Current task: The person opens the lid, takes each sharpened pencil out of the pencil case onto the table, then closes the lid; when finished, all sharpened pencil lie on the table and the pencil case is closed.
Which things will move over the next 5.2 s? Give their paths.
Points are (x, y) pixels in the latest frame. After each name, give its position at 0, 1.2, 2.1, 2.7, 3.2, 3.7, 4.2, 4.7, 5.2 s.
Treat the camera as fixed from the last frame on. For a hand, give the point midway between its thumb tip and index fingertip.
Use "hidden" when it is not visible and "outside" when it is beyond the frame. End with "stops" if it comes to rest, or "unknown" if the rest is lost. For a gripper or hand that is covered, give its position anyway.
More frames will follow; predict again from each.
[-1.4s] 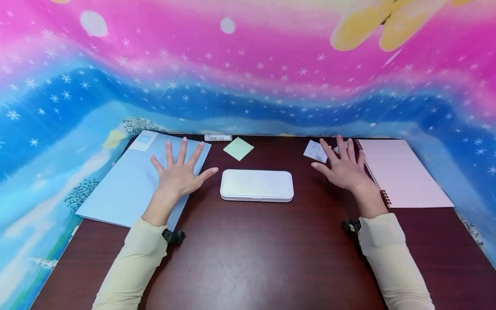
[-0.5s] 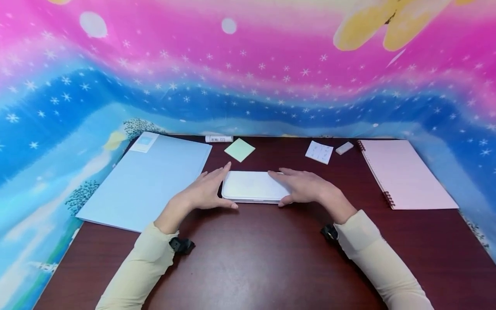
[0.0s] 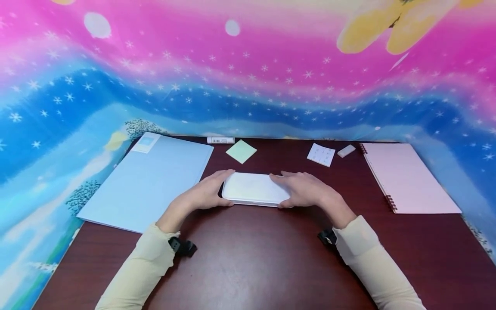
white pencil case: (257, 189) (260, 178) (260, 180) (260, 176) (259, 177) (259, 177) (259, 177) hidden hidden
yellow pencil: hidden (260, 182) (260, 182) (260, 182) (259, 182) (261, 178) (287, 172) (314, 173) (329, 175)
right hand: (269, 190) (275, 150) (266, 165) (270, 183) (270, 187) (275, 178) (298, 173) (323, 174) (337, 176)

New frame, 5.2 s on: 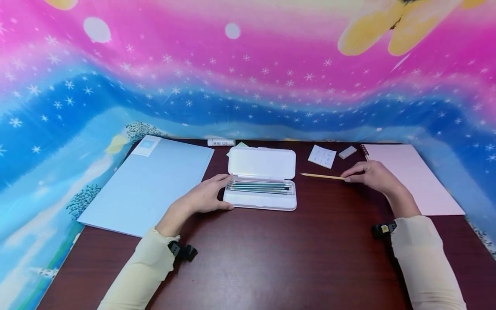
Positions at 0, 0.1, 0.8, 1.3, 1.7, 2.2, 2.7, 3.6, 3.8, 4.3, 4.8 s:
light blue pencil: hidden hidden hidden hidden hidden hidden hidden (260, 184) (264, 179) (293, 175) (320, 176)
right hand: (338, 178) (339, 178) (339, 181) (338, 180) (338, 168) (295, 178) (271, 189) (272, 188) (279, 182) (308, 174) (335, 176)

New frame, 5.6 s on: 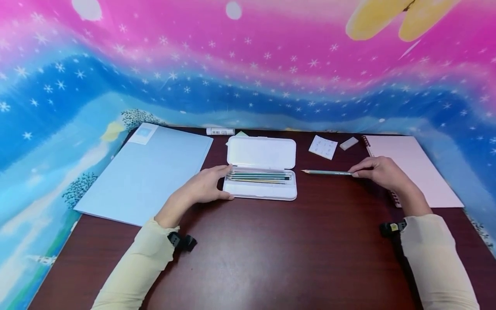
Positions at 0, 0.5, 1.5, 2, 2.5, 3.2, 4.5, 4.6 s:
right hand: (346, 174) (343, 175) (306, 165) (269, 174) (263, 176) stops

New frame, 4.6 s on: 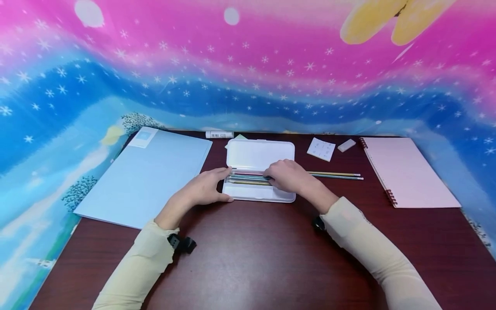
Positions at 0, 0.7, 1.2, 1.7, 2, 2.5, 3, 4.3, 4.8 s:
dark green pencil: (260, 177) (264, 169) (300, 170) (320, 169) (333, 173) (337, 177) (333, 179) stops
right hand: (263, 180) (281, 170) (310, 170) (332, 171) (344, 174) (347, 179) (341, 179) (272, 177) (265, 182)

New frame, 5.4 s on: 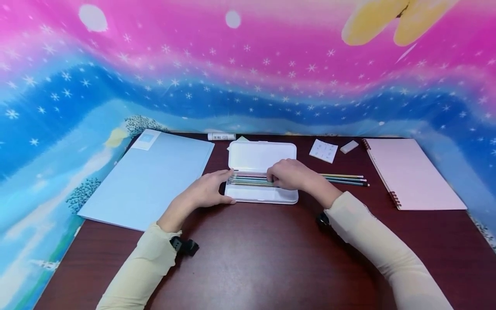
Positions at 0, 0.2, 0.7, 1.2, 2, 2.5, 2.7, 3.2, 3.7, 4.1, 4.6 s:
light blue pencil: (260, 181) (261, 180) (268, 170) (287, 169) (310, 168) (340, 177) (341, 179) (340, 185) stops
right hand: (268, 184) (268, 181) (288, 171) (298, 171) (327, 172) (345, 179) (348, 182) (350, 185) (347, 182) (332, 176) (286, 174)

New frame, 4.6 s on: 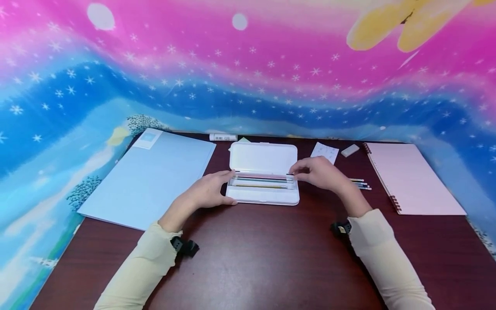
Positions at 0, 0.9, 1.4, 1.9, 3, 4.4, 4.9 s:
yellow pencil: (260, 187) (260, 183) (265, 175) (297, 175) (338, 182) (346, 188) (346, 188)
right hand: (288, 176) (268, 186) (277, 177) (307, 176) (352, 185) (343, 183) (285, 179)

